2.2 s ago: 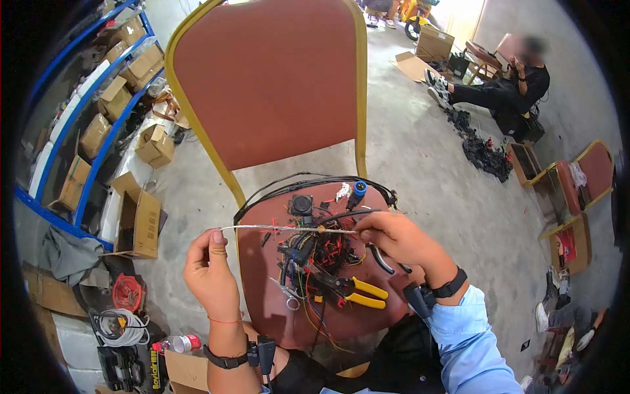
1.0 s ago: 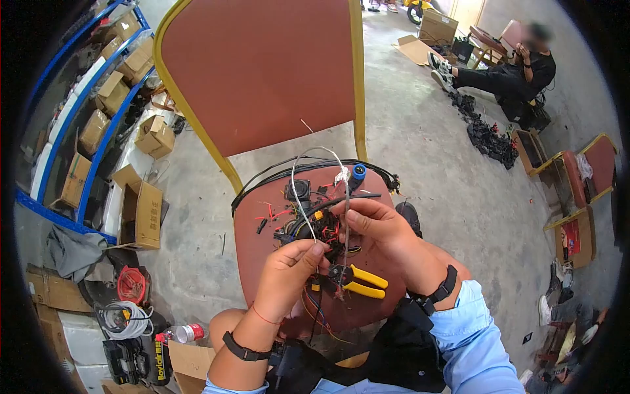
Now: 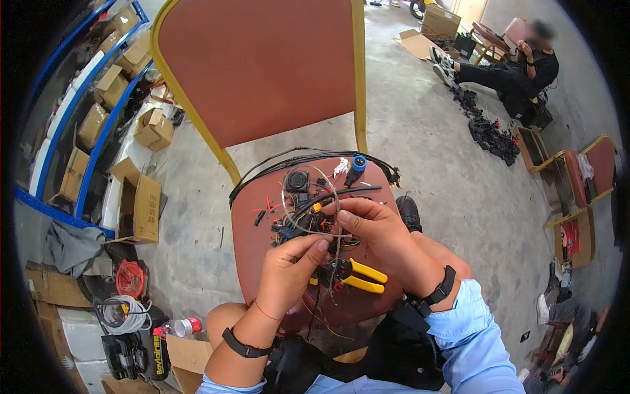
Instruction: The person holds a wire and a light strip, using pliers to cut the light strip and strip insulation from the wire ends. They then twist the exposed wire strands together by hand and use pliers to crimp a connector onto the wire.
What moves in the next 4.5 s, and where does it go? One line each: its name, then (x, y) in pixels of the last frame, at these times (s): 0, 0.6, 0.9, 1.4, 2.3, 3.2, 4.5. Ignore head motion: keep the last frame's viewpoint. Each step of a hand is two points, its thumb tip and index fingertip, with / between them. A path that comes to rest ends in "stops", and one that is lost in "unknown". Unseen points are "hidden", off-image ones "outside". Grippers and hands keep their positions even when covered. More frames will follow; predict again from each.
thin translucent light strip: (303, 166) (292, 165) (293, 150) (294, 163) (286, 215) (238, 169) (298, 164)
left hand: (325, 245)/(329, 240) (322, 246)/(328, 247) (324, 248)/(328, 239) (332, 255)/(340, 245) (302, 240)/(312, 236) (304, 248)/(311, 245) (318, 270)/(321, 268)
right hand: (342, 211)/(326, 208) (333, 228)/(319, 222) (337, 220)/(324, 215) (333, 225)/(322, 222) (331, 255)/(319, 243) (314, 257)/(317, 247) (320, 259)/(316, 257)

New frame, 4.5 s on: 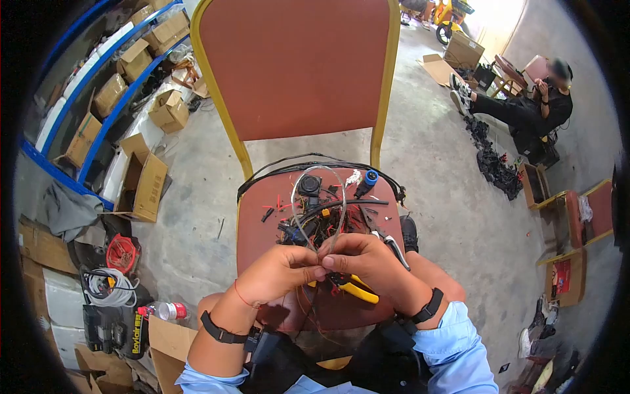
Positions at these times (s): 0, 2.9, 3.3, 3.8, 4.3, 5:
thin translucent light strip: (319, 167) (311, 142) (305, 136) (308, 141) (319, 147) (339, 160)
left hand: (323, 271)/(325, 270) (308, 245)/(313, 241) (312, 238)/(315, 233) (311, 237)/(314, 233) (317, 245)/(321, 241) (329, 254)/(330, 252)
right hand: (327, 261)/(322, 258) (184, 362)/(164, 362) (313, 285)/(289, 281) (375, 198)/(373, 183) (438, 181)/(451, 168) (391, 195)/(389, 182)

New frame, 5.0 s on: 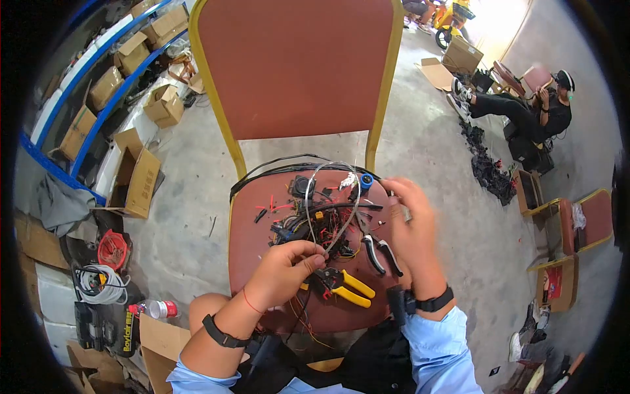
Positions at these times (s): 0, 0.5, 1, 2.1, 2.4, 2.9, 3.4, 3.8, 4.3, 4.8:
thin translucent light strip: (335, 164) (339, 250) (333, 168) (354, 226) (351, 226) (347, 224) (336, 226) (338, 226) (327, 236) (335, 226)
left hand: (322, 259)/(324, 257) (323, 265)/(324, 258) (315, 261)/(317, 257) (307, 250)/(310, 241) (304, 248)/(302, 241) (294, 241)/(293, 233) (282, 236)/(281, 230) stops
right hand: (387, 201)/(385, 188) (338, 216)/(341, 212) (403, 187)/(397, 186) (395, 221)/(385, 208) (395, 226)/(388, 214) (396, 211)/(388, 208) (384, 226)/(380, 219) (396, 218)/(389, 216) (375, 239)/(370, 224) (399, 222)/(387, 215)

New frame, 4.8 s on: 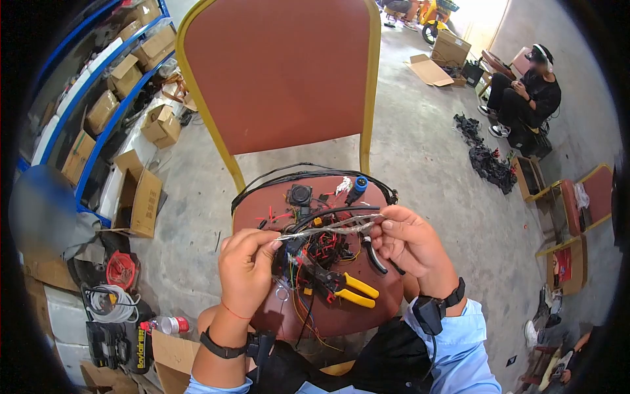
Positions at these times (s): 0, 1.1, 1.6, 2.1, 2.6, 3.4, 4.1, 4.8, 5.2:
thin translucent light strip: (329, 230) (317, 231) (325, 244) (308, 246) (316, 243) (313, 259) (306, 262) (339, 225) (312, 251)
left hand: (276, 242)/(275, 239) (261, 237)/(259, 233) (268, 242)/(266, 239) (259, 242)/(258, 237) (271, 248)/(270, 243) (263, 255)/(269, 247) (262, 238)/(262, 234) (302, 274)/(314, 265) (267, 244)/(273, 234)
right hand: (391, 220)/(379, 214) (370, 232)/(369, 227) (382, 241)/(382, 235) (355, 250)/(351, 239) (355, 240)/(354, 240) (352, 252)/(346, 244) (364, 290)/(353, 288) (392, 203)/(365, 181) (380, 263)/(372, 265)

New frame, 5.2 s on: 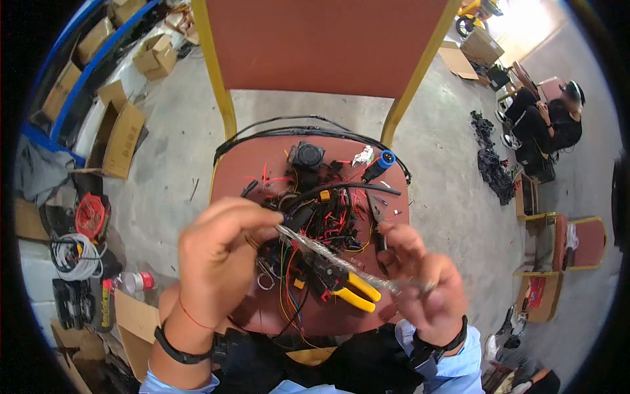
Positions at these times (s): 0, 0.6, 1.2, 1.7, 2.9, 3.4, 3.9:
thin translucent light strip: (340, 262) (331, 248) (399, 230) (348, 290) (375, 241) (379, 243) (372, 252)
left hand: (264, 230)/(276, 220) (270, 237)/(286, 227) (325, 276)/(338, 268) (294, 248)/(303, 245) (321, 277)/(326, 275) (299, 243)/(298, 237) (311, 269)/(323, 262)
right hand: (438, 300)/(422, 296) (378, 279)/(385, 274) (477, 211)/(440, 190) (402, 347)/(391, 334) (410, 239)/(404, 230) (457, 247)/(445, 248) (426, 221)/(416, 224)

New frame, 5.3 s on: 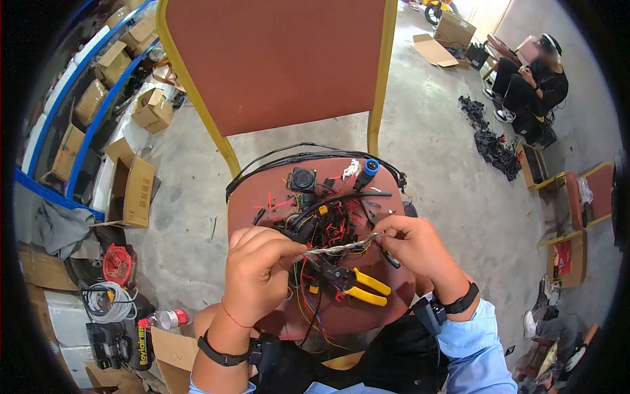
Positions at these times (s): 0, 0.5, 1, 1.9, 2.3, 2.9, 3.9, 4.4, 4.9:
thin translucent light strip: (342, 247) (338, 243) (327, 244) (325, 234) (339, 240) (345, 224) (331, 226) (343, 231) (338, 235)
left hand: (289, 255)/(298, 252) (282, 254)/(291, 249) (275, 246)/(279, 242) (269, 239)/(269, 236) (281, 250)/(285, 255) (286, 239)/(287, 237) (264, 226)/(268, 229) (278, 233)/(274, 245) (271, 229)/(281, 256)
right hand: (384, 240)/(379, 238) (384, 226)/(379, 224) (372, 245)/(371, 239) (380, 233)/(380, 230) (398, 231)/(404, 226) (402, 224)/(401, 216) (395, 223)/(389, 221) (408, 216)/(400, 221) (404, 226)/(400, 217)

